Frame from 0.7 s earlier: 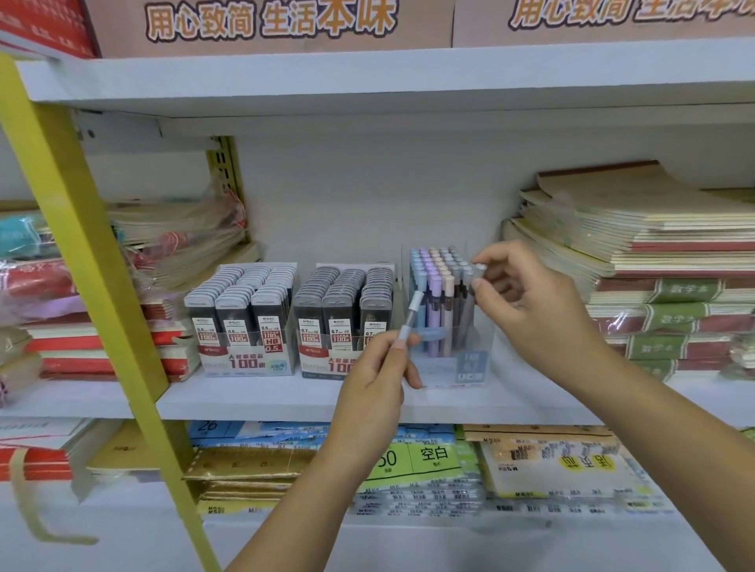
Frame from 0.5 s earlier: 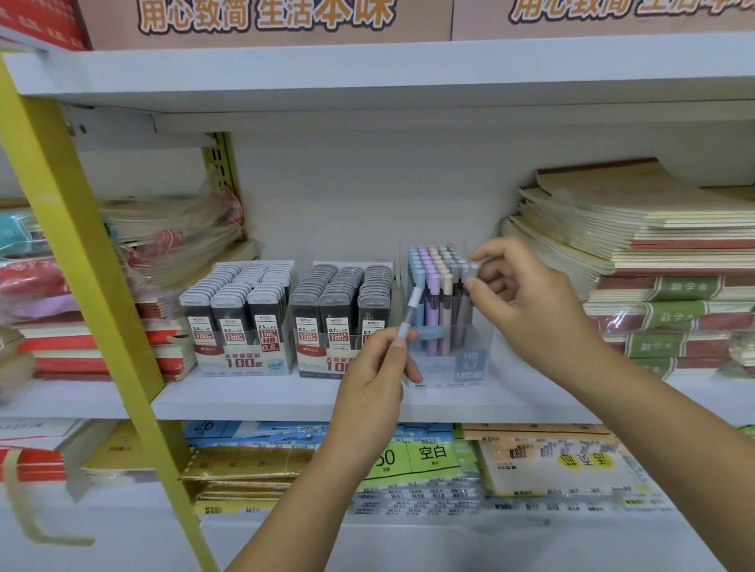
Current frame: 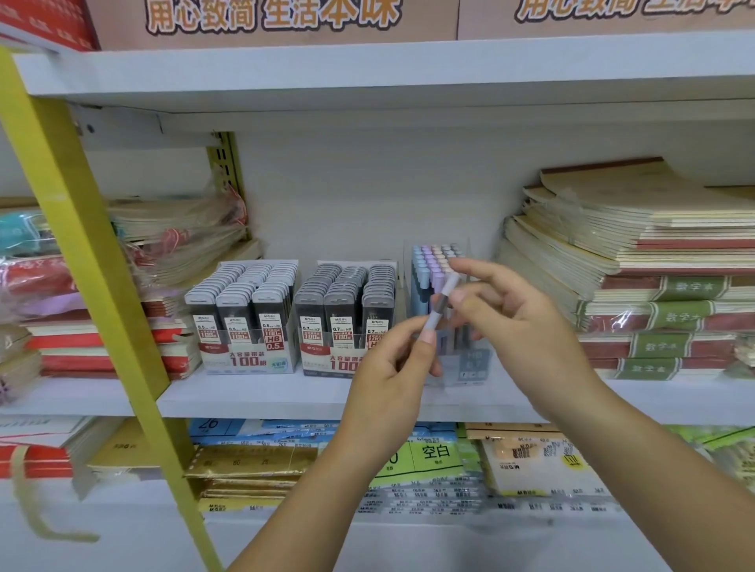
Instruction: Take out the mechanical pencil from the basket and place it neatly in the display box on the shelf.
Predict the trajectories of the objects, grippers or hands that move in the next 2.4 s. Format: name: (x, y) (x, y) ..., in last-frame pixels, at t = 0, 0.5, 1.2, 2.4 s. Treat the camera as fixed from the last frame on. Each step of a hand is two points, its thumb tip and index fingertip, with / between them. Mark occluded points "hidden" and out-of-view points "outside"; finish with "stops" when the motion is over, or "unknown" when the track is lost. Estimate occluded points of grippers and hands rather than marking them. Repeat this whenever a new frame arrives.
grey-capped mechanical pencil: (438, 309) (504, 273) (478, 314) hidden
left hand: (429, 327)/(450, 319) (439, 361)/(433, 311) (437, 365)/(431, 314) (283, 284)/(274, 249)
right hand: (452, 290)/(446, 262) (513, 251)/(515, 226) (472, 296)/(482, 272) (339, 296)/(335, 247)

